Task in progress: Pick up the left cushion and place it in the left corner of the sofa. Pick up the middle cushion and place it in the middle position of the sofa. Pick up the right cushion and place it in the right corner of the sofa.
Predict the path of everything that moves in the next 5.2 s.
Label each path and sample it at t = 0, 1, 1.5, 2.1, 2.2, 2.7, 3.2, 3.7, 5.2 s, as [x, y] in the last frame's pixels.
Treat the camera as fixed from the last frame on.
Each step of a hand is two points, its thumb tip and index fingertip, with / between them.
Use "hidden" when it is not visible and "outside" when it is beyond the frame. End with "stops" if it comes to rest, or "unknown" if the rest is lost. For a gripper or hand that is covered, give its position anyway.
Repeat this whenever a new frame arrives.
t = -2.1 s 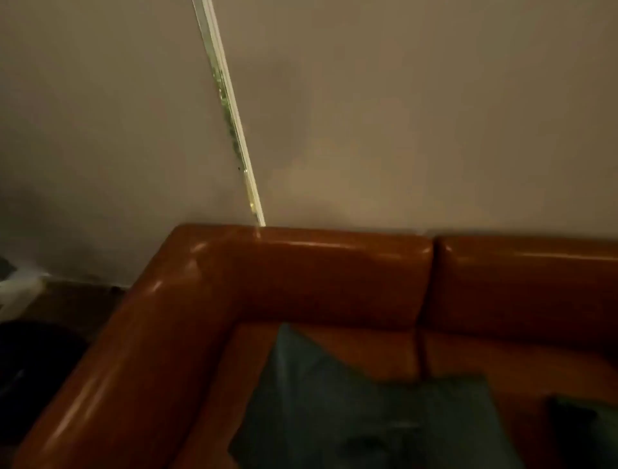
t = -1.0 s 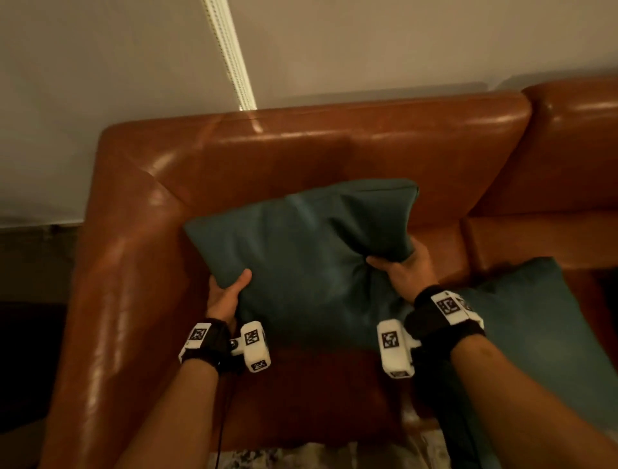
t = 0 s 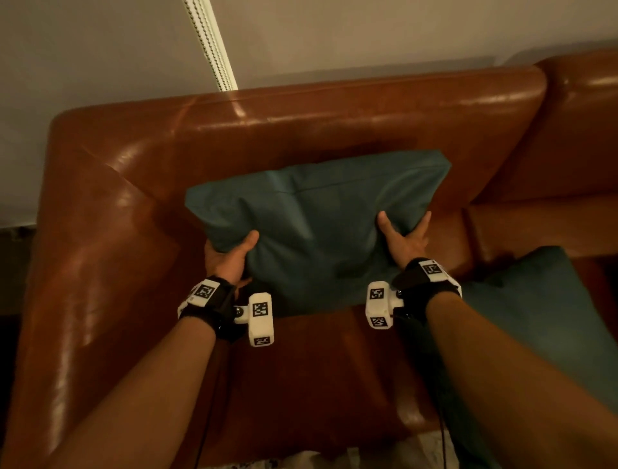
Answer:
teal cushion: [536, 334] [536, 334] [540, 360] [548, 220] [541, 209] [540, 206] [533, 211] stops
left hand: [257, 233]/[226, 232] [325, 305]/[304, 307] [491, 335]/[448, 341] [513, 252]/[446, 231] [511, 238]/[438, 215] [497, 235]/[440, 204] [501, 238]/[446, 243] outside outside
right hand: [379, 214]/[428, 214] [494, 292]/[500, 285] [594, 301]/[580, 298] outside/[617, 207] outside/[616, 199] outside outside outside outside

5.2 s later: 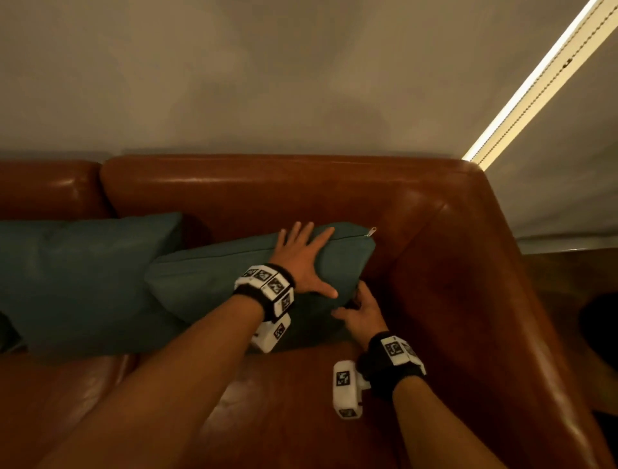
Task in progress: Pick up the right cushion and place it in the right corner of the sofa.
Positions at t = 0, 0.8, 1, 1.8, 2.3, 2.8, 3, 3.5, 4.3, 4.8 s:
teal cushion: [266, 285] [280, 287] [273, 297] [259, 273] [267, 268] [273, 276] [273, 279] [281, 275] [312, 276] [313, 276]
left hand: [334, 293]/[328, 227] [224, 281]/[217, 262] [212, 302]/[206, 285] [221, 281]/[177, 255] [213, 284]/[190, 261] [219, 259]/[176, 256] [213, 277]/[176, 266] [236, 287]/[210, 273] [266, 296]/[237, 276] [262, 309]/[229, 282]
right hand: [331, 314]/[339, 279] [354, 260]/[361, 262] [326, 260]/[354, 243] [251, 267]/[261, 254] [319, 275]/[340, 262] [317, 268]/[356, 253] [314, 282]/[349, 262] [333, 287]/[351, 267] [367, 284]/[388, 266] [369, 292]/[392, 297]

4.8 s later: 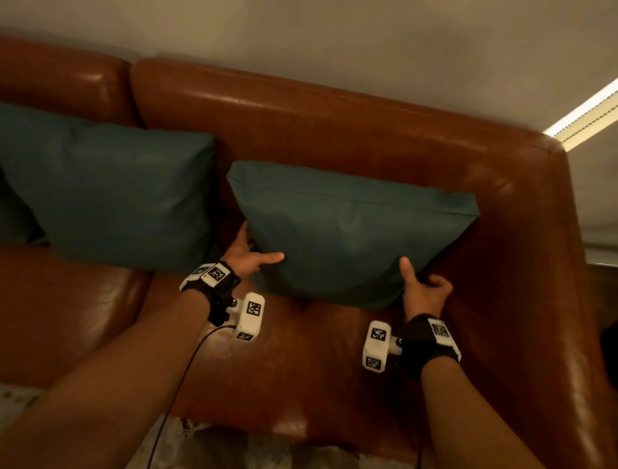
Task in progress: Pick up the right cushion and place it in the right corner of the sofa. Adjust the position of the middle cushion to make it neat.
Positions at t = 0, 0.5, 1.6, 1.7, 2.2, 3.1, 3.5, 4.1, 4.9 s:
teal cushion: [14, 218] [14, 218] [14, 218] [14, 218] [14, 218] [14, 218] outside outside outside
teal cushion: [116, 191] [116, 191] [141, 200] [144, 193] [150, 195] [181, 196] stops
left hand: [285, 254]/[255, 220] [92, 241]/[90, 234] [52, 177]/[59, 172] [51, 180]/[54, 172] [49, 170]/[50, 169] outside outside outside outside
right hand: [401, 261]/[423, 272] [188, 257]/[201, 259] [145, 220]/[191, 203] [152, 218]/[197, 201] [162, 214]/[204, 199] [30, 209]/[25, 212] outside/[2, 165] outside/[0, 164] outside

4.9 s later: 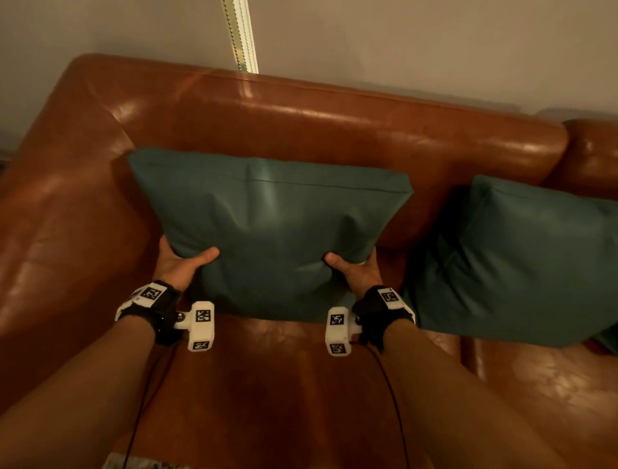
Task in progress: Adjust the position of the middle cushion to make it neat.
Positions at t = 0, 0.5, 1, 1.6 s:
teal cushion: [521, 261] [521, 261] [511, 257] [492, 258]
left hand: [218, 251]/[185, 227] [357, 298]/[293, 285] [555, 285]/[479, 243] [527, 283]/[461, 251]
right hand: [321, 256]/[354, 237] [447, 325]/[448, 323] outside outside/[610, 277]

